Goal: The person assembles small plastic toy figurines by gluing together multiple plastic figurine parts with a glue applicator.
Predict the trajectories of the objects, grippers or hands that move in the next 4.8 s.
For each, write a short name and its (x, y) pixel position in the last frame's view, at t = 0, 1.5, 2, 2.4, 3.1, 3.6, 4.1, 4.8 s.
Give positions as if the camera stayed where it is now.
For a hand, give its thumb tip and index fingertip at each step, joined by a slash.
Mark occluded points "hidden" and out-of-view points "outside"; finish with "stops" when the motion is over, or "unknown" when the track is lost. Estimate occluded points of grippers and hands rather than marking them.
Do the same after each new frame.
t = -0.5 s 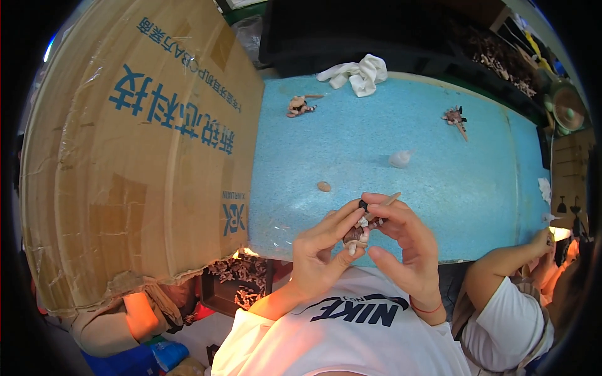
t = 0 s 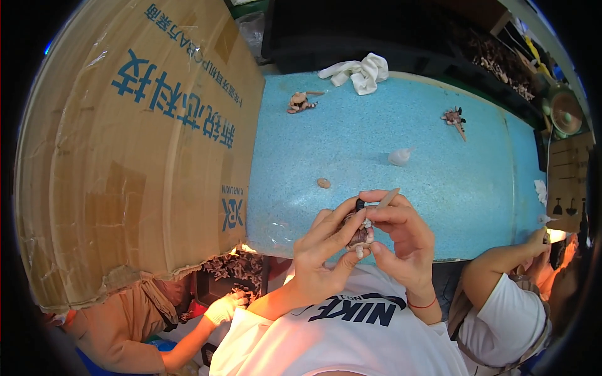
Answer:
small plastic figurine with brown sword: (360, 231) (366, 225) (363, 227) (368, 239) (365, 238) (361, 224) (303, 120) (300, 117)
left hand: (362, 251)/(364, 213) (360, 249)/(370, 209) (365, 247)/(368, 208) (354, 249)/(372, 219) (330, 213)/(377, 227) (341, 223)/(363, 214) (307, 130)/(296, 119) (299, 129)/(282, 107)
right hand: (371, 249)/(369, 213) (377, 244)/(391, 201) (373, 250)/(390, 194) (372, 261)/(399, 207) (364, 254)/(387, 220) (363, 237)/(379, 207) (377, 214)/(390, 178) (380, 213)/(384, 189)

